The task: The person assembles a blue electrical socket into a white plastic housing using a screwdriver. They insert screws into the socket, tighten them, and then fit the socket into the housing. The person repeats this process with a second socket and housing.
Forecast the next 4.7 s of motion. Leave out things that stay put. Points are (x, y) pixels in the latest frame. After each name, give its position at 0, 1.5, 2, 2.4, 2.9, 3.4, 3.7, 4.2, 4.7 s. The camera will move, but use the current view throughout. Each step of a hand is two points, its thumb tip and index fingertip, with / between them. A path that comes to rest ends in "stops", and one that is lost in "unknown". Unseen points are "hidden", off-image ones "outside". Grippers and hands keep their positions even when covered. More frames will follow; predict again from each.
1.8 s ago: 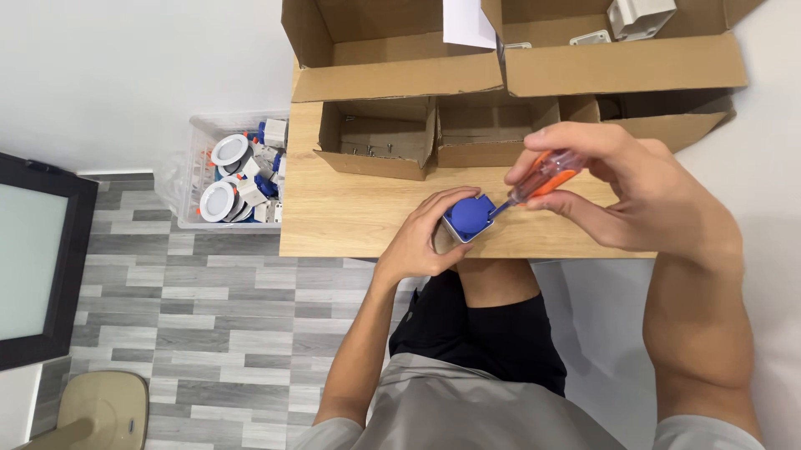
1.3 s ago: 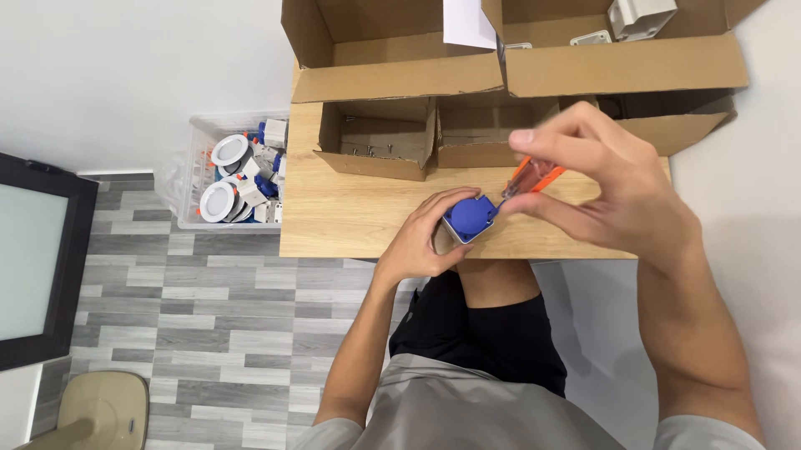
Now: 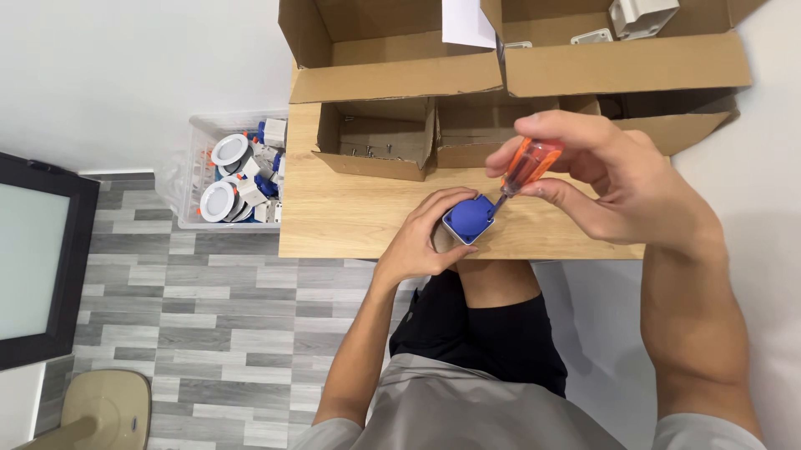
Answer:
orange-handled screwdriver: (522, 172) (596, 155) (499, 109) (462, 126) (486, 133) (559, 238) (566, 270) (578, 289) (578, 289)
small metal screw: hidden hidden (390, 141) (390, 141) (382, 132) (412, 211) (421, 245) (441, 264) (450, 276)
left hand: (477, 249)/(476, 195) (486, 248)/(470, 192) (486, 239)/(471, 187) (485, 227)/(472, 180) (485, 240)/(470, 185) (426, 236)/(413, 209) (425, 261)/(410, 239) (442, 270)/(440, 261) (449, 280)/(446, 276)
right hand: (534, 186)/(523, 129) (583, 161)/(642, 104) (517, 118)/(564, 76) (476, 146)/(496, 126) (502, 147)/(550, 120) (614, 252)/(671, 249) (613, 283)/(664, 278) (626, 298)/(673, 293) (630, 295)/(669, 286)

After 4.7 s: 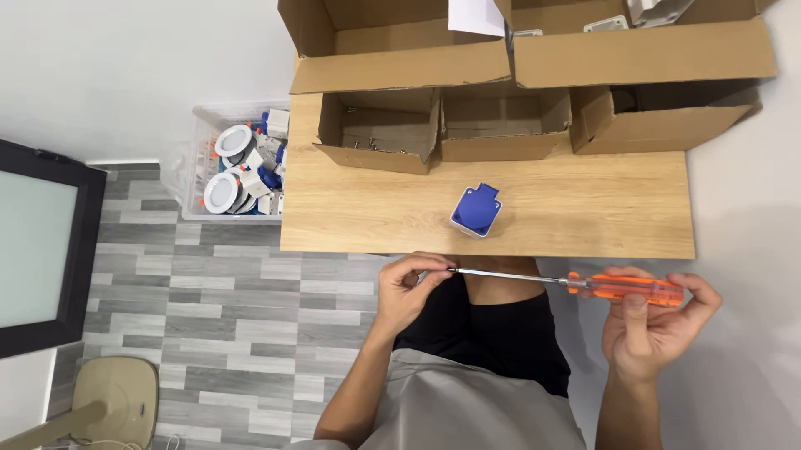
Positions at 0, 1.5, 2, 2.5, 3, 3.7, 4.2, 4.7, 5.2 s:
orange-handled screwdriver: (581, 284) (597, 288) (646, 270) (651, 199) (625, 173) (571, 160) (575, 168) (565, 166) (568, 165)
small metal screw: (451, 269) (458, 285) (487, 272) (492, 233) (489, 224) stops
left hand: (449, 273)/(446, 269) (468, 293)/(462, 265) (461, 228)/(492, 203) (463, 237)/(492, 197) (471, 237)/(490, 194) (483, 242)/(489, 194) stops
right hand: (634, 291)/(675, 282) (660, 297)/(698, 272) (736, 275)/(777, 241) (736, 191)/(763, 151) (673, 162)/(725, 100) (555, 165)/(611, 86) (528, 196)/(601, 109) (564, 194)/(579, 100) (525, 192)/(589, 101)

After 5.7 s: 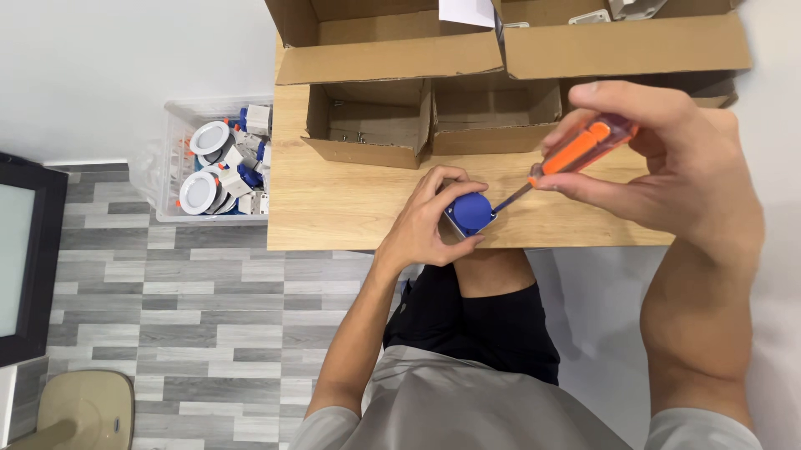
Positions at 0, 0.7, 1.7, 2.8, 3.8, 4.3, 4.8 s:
orange-handled screwdriver: (566, 157) (565, 158) (568, 153) (578, 171) (568, 170) (561, 164) (558, 163)
right hand: (540, 184)/(580, 93) (545, 175)/(580, 97) (551, 183)/(600, 83) (562, 183)/(595, 123) (517, 193)/(575, 122) (558, 186)/(570, 115) (530, 185)/(563, 110)

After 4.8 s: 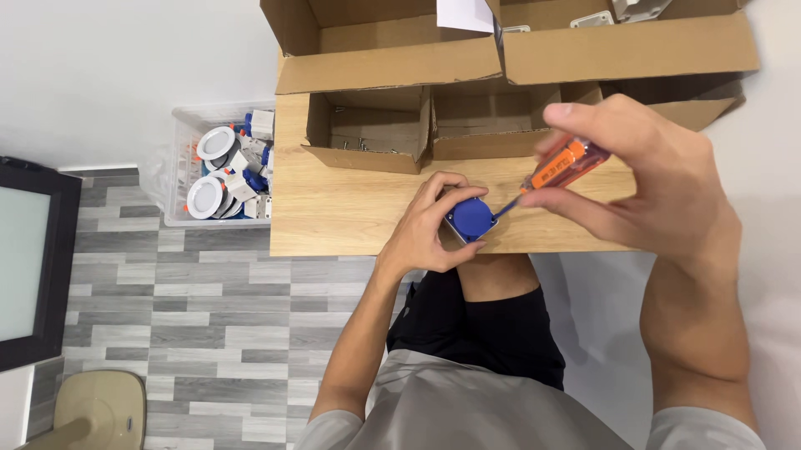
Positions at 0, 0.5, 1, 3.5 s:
orange-handled screwdriver: (554, 171) (557, 160) (547, 148) (544, 199)
left hand: (483, 243)/(485, 193) (491, 250)/(484, 191) (495, 252)/(483, 192) (499, 232)/(476, 184)
right hand: (527, 194)/(558, 119) (537, 183)/(562, 98) (560, 162)/(550, 92) (581, 224)/(581, 184)

